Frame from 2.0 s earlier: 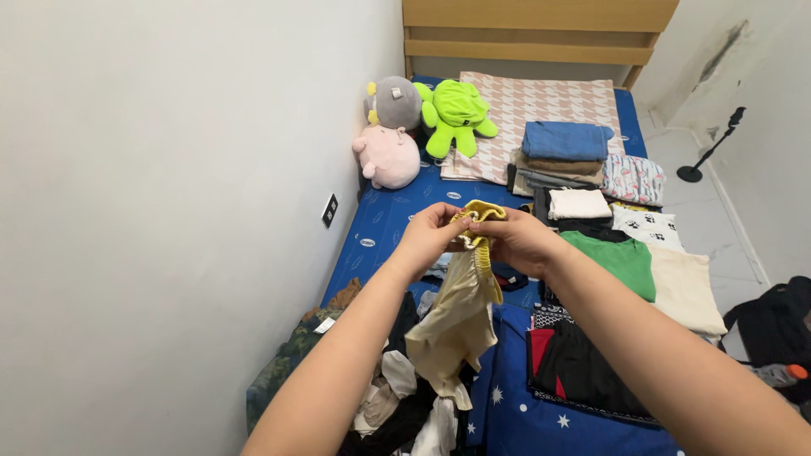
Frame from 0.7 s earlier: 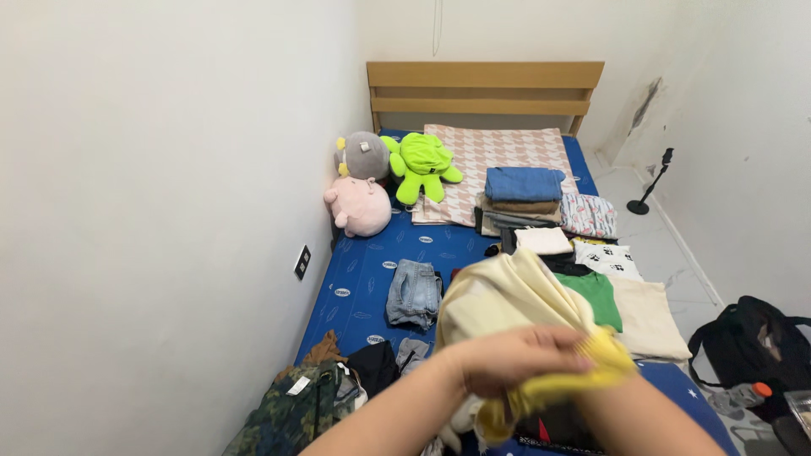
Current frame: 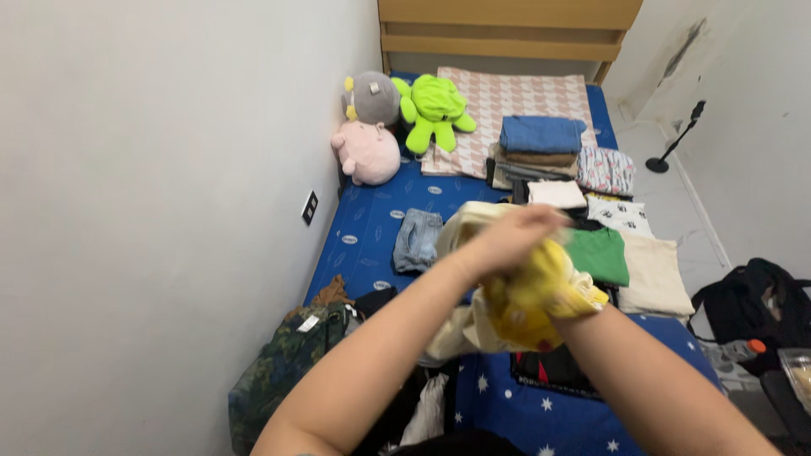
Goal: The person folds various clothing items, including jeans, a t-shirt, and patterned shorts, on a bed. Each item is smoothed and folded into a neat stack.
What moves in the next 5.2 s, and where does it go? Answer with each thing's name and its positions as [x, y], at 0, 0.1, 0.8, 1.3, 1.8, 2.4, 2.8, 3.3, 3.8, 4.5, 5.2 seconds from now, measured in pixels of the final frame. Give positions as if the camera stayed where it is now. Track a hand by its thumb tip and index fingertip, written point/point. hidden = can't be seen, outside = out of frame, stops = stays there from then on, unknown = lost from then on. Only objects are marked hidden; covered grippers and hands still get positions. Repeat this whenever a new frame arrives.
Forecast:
yellow cartoon-print pajama pants: [520, 291] [536, 304] [541, 283] [475, 267] [465, 239] [436, 260] [492, 265] [507, 248] [489, 254] [512, 254] [513, 261]
left hand: [566, 231]/[575, 232] [612, 278]/[626, 277] [561, 250]/[560, 239] [390, 207]/[384, 211] [305, 190]/[293, 216] [545, 278]/[546, 206] [552, 280]/[585, 218] [501, 257]/[501, 208] [614, 273]/[617, 259] [550, 300]/[574, 284] [493, 250]/[494, 229]
right hand: [489, 218]/[476, 209] [492, 221]/[478, 213] [508, 240]/[494, 231] [575, 254]/[558, 244] [698, 215]/[699, 197] [525, 245]/[505, 201] [472, 228]/[471, 207] [507, 197]/[504, 181] [454, 226]/[448, 207] [479, 229]/[468, 212] [481, 218]/[470, 206]

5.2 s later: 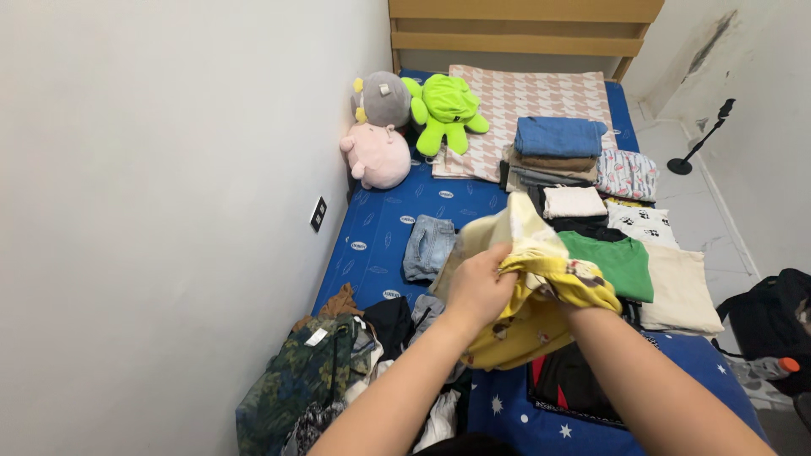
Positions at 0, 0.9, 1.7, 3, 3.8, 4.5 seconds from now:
yellow cartoon-print pajama pants: [532, 281] [517, 273] [441, 257] [456, 275] [455, 272] [489, 294]
left hand: [510, 270]/[511, 248] [542, 309]/[556, 288] [342, 218]/[338, 224] [458, 221]/[465, 225] [443, 208]/[443, 211] [513, 243]/[503, 235]
right hand: [497, 235]/[485, 220] [475, 251]/[461, 243] [591, 220]/[577, 224] [489, 246]/[491, 238] [500, 296]/[496, 288] [461, 294]/[452, 295]

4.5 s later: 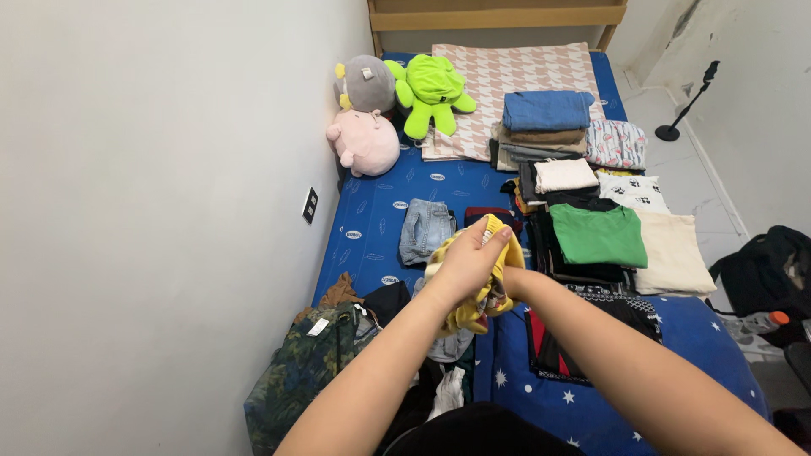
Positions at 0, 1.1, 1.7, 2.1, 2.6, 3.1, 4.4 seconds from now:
yellow cartoon-print pajama pants: [488, 281] [440, 236] [431, 277] [473, 227] [483, 144] [486, 173] [453, 215]
left hand: [508, 228]/[497, 221] [223, 237]/[249, 228] [393, 196]/[413, 199] [459, 236]/[459, 230] [327, 97]/[334, 92] [321, 115]/[317, 112] [321, 163]/[329, 151]
right hand: [460, 283]/[451, 284] [704, 178]/[679, 178] [528, 214]/[529, 203] [526, 133]/[506, 118] [747, 15]/[721, 15] [669, 93]/[651, 78] [615, 130]/[598, 127]

